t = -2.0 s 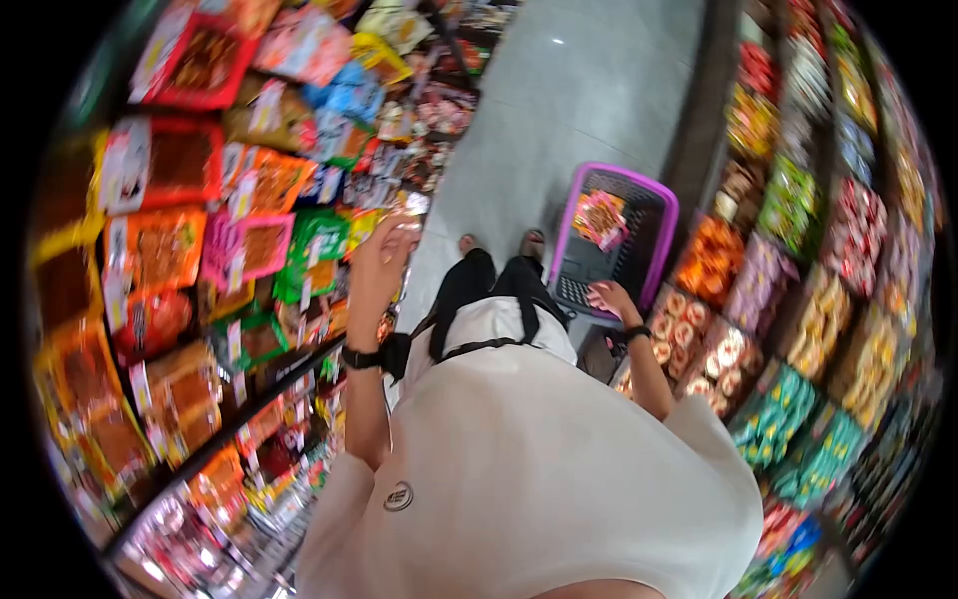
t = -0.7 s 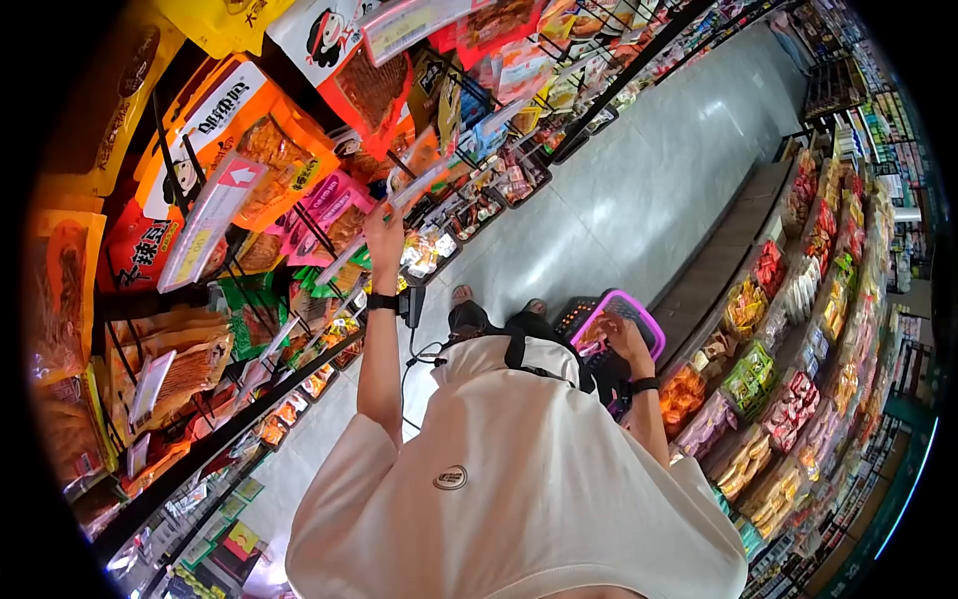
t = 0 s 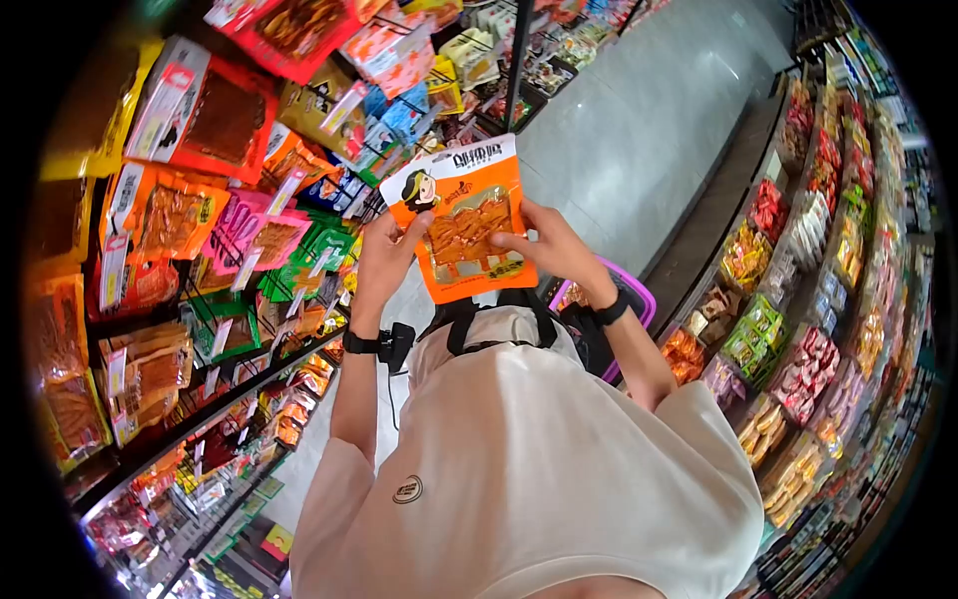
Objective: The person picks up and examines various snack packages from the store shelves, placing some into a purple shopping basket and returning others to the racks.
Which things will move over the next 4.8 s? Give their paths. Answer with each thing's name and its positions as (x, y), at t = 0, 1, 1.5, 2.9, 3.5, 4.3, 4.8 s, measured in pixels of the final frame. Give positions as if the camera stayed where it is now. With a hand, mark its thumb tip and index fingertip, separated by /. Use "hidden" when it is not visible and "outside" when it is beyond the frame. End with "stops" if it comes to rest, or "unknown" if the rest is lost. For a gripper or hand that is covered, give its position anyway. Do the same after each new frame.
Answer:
orange and white snack pack with cartoon face: (465, 222) (484, 214) (463, 212) (471, 219) (472, 195) (465, 202) (456, 174)
left hand: (428, 215)/(426, 208) (458, 229)/(469, 206) (422, 247)/(429, 223) (427, 245)/(437, 224) (438, 229)/(441, 212) (439, 230)/(433, 216) (435, 213)/(431, 197)
right hand: (502, 225)/(504, 202) (515, 236)/(505, 216) (484, 246)/(490, 223) (480, 244)/(477, 211) (483, 223)/(486, 198) (463, 216)/(472, 197) (461, 232)/(468, 206)

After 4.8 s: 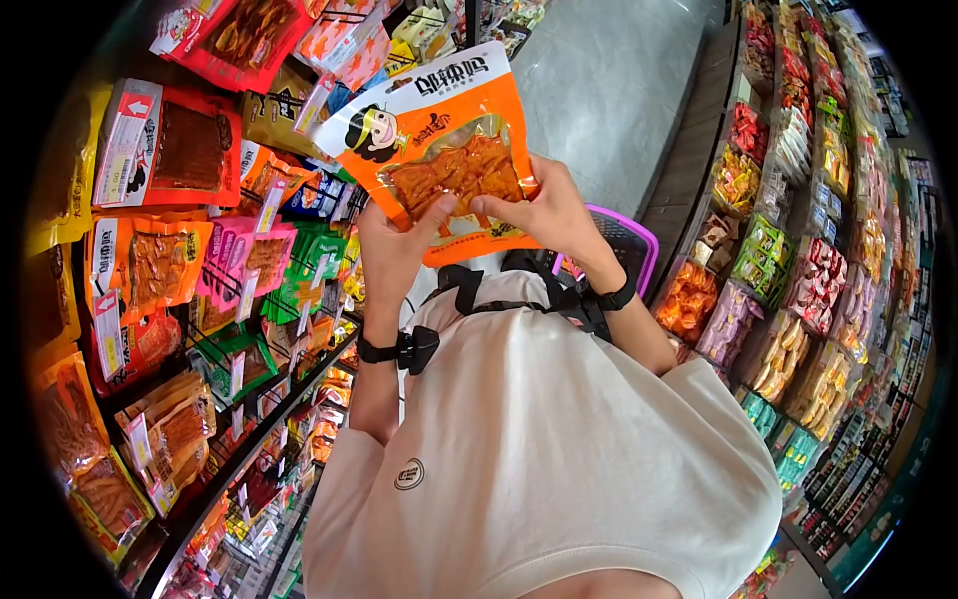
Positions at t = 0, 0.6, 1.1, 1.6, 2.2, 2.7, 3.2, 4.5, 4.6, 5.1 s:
orange and white snack pack with cartoon face: (443, 157) (550, 160) (616, 266) (581, 253) stops
tan spicy strip snack pack: (168, 437) (168, 437) (168, 437) (168, 437) (168, 437) (168, 437) (168, 437) (192, 452) (200, 458) (299, 452)
left hand: (449, 188)/(439, 175) (489, 203)/(472, 157) (471, 194)/(461, 166) (467, 204)/(459, 182) (334, 231)/(331, 217) (286, 294)/(283, 287) (252, 367)/(245, 362) (211, 462)/(213, 461) (226, 472)/(224, 469) (307, 495)/(289, 487)
right hand: (478, 203)/(478, 177) (594, 179)/(588, 164) (638, 269)/(639, 274) (604, 278)/(597, 280) (587, 260)/(576, 260) (511, 228)/(505, 228) (469, 230)/(468, 231) (478, 275)/(479, 273) (464, 284)/(463, 282) (319, 447)/(306, 430)

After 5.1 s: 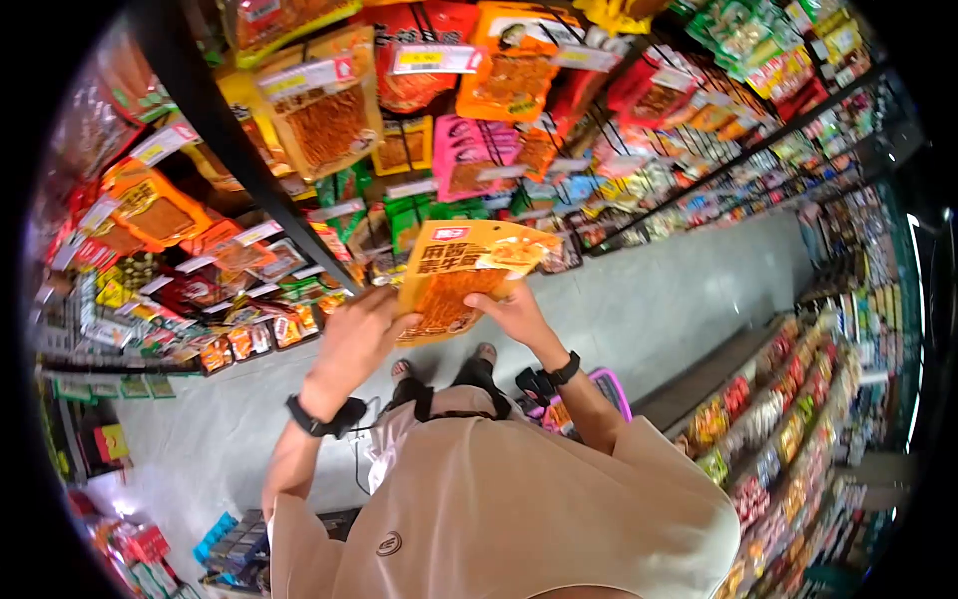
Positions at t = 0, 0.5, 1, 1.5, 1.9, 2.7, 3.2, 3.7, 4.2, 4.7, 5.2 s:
tan spicy strip snack pack: (457, 277) (450, 293) (452, 294) (460, 291) (484, 280) (503, 286) (608, 400) (564, 410) (564, 410) (564, 410) hidden
left hand: (393, 319)/(388, 291) (253, 429)/(223, 389) (261, 429)/(236, 389) (388, 344)/(422, 324) (439, 304)/(424, 278) (509, 300)/(504, 287) (532, 277)/(537, 268) (548, 270)/(550, 263) (472, 273)/(472, 263) (339, 263)/(337, 255) (211, 271)/(210, 267)
right hand: (458, 297)/(458, 275) (462, 314)/(464, 297) (465, 310)/(469, 296) (474, 300)/(478, 292) (497, 296)/(499, 287) (574, 296)/(573, 283) (642, 394)/(636, 394) (572, 410)/(563, 412) (584, 344)/(578, 346) (559, 368)/(553, 365) (548, 343)/(541, 349)

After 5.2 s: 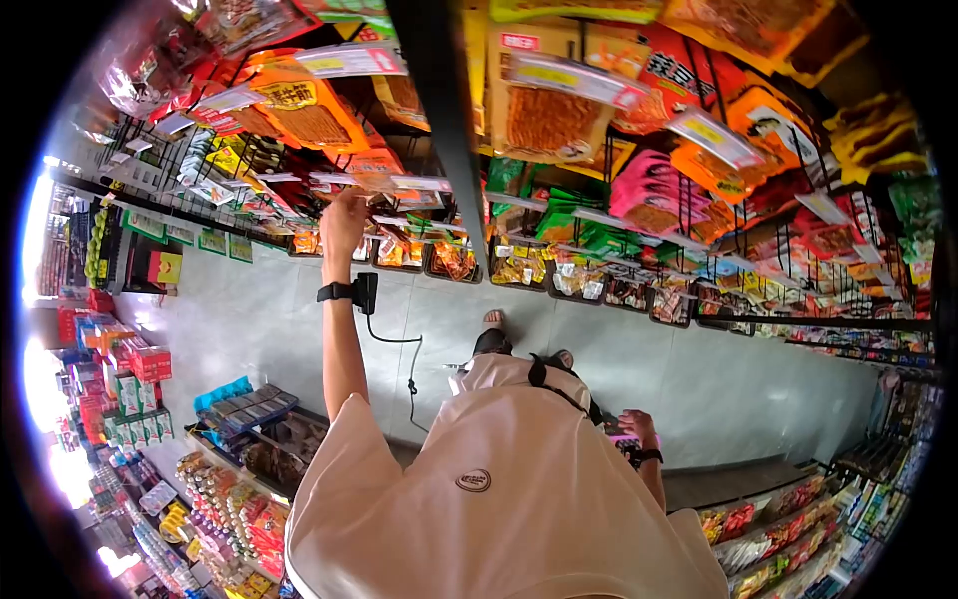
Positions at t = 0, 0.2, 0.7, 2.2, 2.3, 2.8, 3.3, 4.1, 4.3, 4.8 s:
yellow spicy strip snack pack: (404, 93) (404, 93) (404, 93) (348, 211) (371, 243) (678, 325) (763, 347) (735, 378) (738, 376) (752, 443)
left hand: (361, 194)/(360, 188) (352, 189)/(351, 182) (402, 181)/(409, 172) (313, 234)/(300, 212) (329, 264)/(315, 237) (611, 312)/(612, 285) (707, 323)/(693, 309) (680, 364)/(678, 347) (681, 359)/(682, 339) (719, 370)/(726, 356)
right hand: (630, 405)/(621, 407) (637, 381)/(628, 381) (617, 402)/(611, 403) (628, 377)/(621, 377) (633, 364)/(628, 364) (675, 342)/(679, 312) (722, 359)/(731, 338) (711, 374)/(709, 364) (709, 377)/(707, 366) (731, 443)/(729, 440)

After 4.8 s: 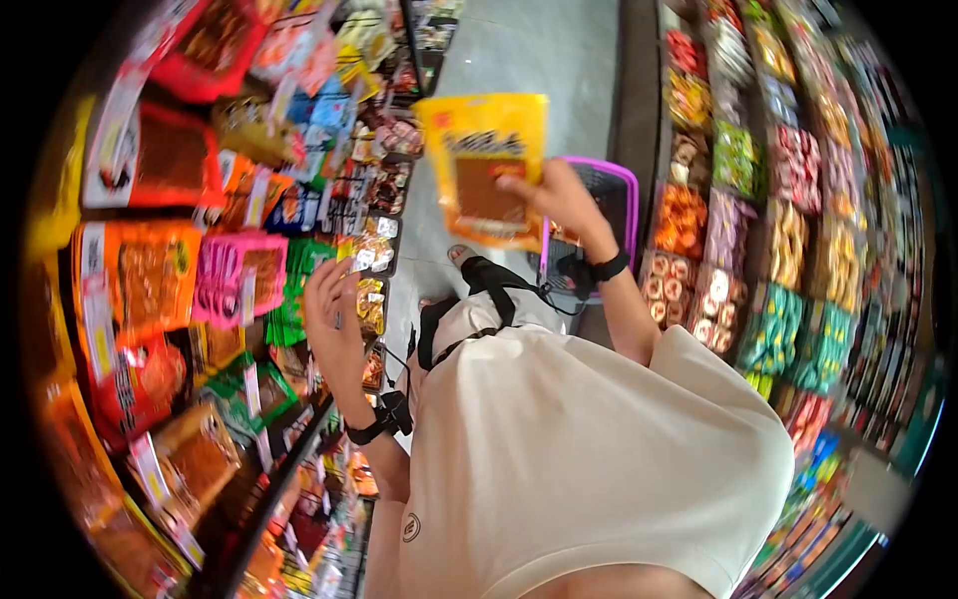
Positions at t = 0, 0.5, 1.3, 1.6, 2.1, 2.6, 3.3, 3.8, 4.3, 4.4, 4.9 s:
yellow spicy strip snack pack: (488, 171) (604, 218) (571, 231) stops
red-orange spicy strip snack pack with yellow label: hidden hidden hidden hidden outside outside outside (333, 594) (326, 573) stops
left hand: (351, 282)/(338, 259) (397, 243)/(392, 226) (328, 401)/(317, 388) (328, 484)/(314, 477) (316, 574)/(307, 570) (265, 584)/(266, 596) outside (350, 582)/(346, 577) (342, 569)/(340, 563) stops
right hand: (502, 180)/(506, 168) (609, 236)/(604, 251) (499, 204)/(501, 210) (416, 216)/(416, 221) (490, 298)/(491, 303) (487, 339)/(491, 344) (446, 345)/(451, 348) (331, 568)/(323, 556) (333, 552)/(322, 544) (333, 565)/(323, 552) (341, 573)/(326, 560)

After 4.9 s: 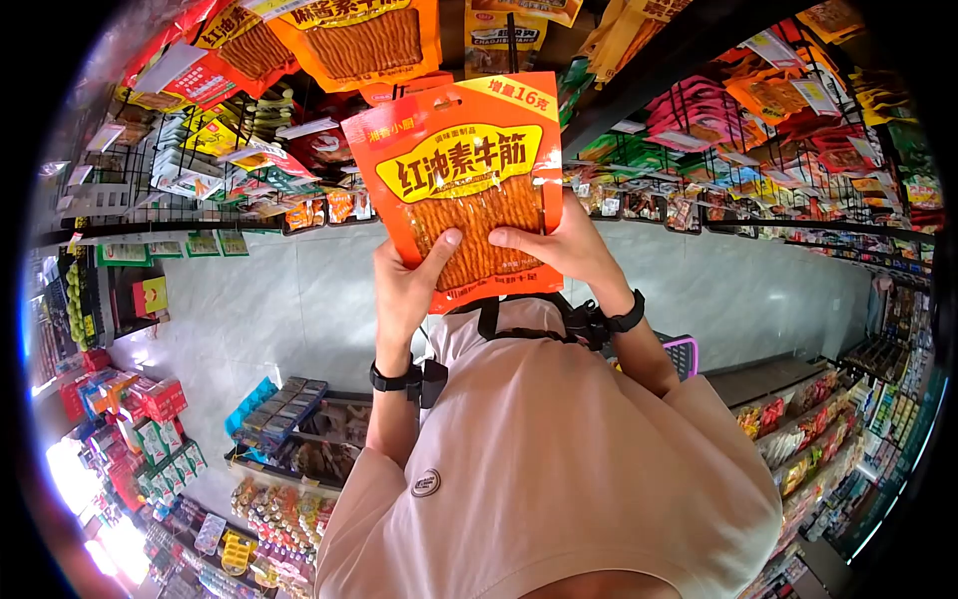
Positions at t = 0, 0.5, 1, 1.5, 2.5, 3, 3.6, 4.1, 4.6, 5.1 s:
red-orange spicy strip snack pack with yellow label: (467, 195) (480, 198) (493, 205) (476, 226) (625, 332) (751, 401) (625, 362) (625, 362) (625, 362) hidden
left hand: (454, 228)/(452, 220) (468, 235)/(466, 222) (468, 232)/(464, 225) (450, 253)/(447, 237) (556, 289)/(557, 276) (659, 305)/(658, 283) (708, 323)/(706, 308) (660, 297)/(667, 285) (345, 303)/(349, 283) (221, 351)/(223, 339)
right hand: (492, 234)/(496, 199) (502, 229)/(502, 198) (511, 238)/(513, 203) (518, 241)/(520, 234) (608, 305)/(615, 275) (748, 407)/(750, 401) (612, 417)/(602, 415) (650, 357)/(643, 356) (567, 299)/(562, 300) (336, 236)/(337, 234)

